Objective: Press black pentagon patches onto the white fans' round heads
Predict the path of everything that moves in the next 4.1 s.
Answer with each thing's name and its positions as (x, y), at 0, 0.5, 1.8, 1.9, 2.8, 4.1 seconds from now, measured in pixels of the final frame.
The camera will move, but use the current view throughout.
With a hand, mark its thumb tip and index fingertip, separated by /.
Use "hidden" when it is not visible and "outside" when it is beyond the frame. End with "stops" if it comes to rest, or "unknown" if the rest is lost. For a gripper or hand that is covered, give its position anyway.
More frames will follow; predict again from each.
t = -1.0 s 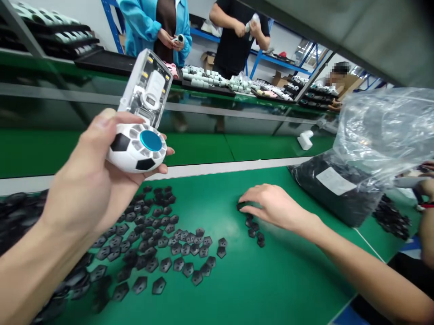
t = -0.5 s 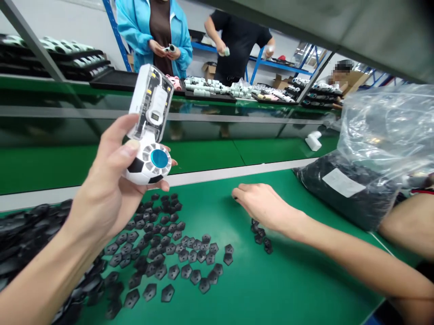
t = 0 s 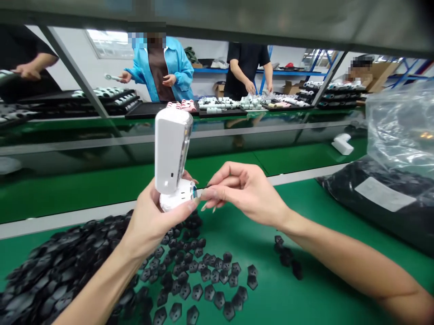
white handheld fan with round head: (174, 161) (192, 166) (192, 168) (178, 158) (175, 157) (231, 264)
black pentagon patch: (201, 190) (195, 199) hidden hidden hidden hidden
black pentagon patch: hidden hidden hidden hidden (253, 280) (219, 220)
left hand: (199, 199)/(189, 180) (206, 204)/(187, 185) unknown
right hand: (198, 194)/(212, 189) (186, 203)/(205, 200) (186, 224)/(176, 190) (189, 210)/(183, 191) (257, 266)/(261, 268) (211, 241)/(228, 226)

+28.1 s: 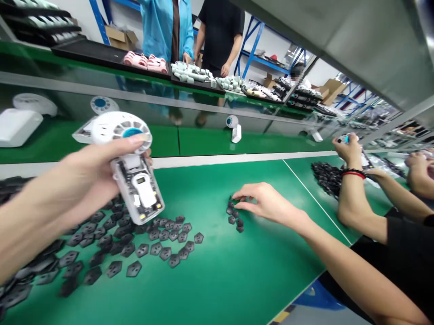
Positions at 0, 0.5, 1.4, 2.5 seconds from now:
white handheld fan with round head: (132, 167) (161, 165) (153, 168) (164, 168)
black pentagon patch: (233, 199) (228, 186) (175, 159) (172, 162)
left hand: (149, 145)/(143, 141) (166, 142)/(165, 141) (152, 138)/(157, 135) (189, 163)/(170, 143)
right hand: (234, 206)/(231, 203) (225, 189)/(224, 188) (174, 158)/(172, 166) (176, 166)/(175, 170)

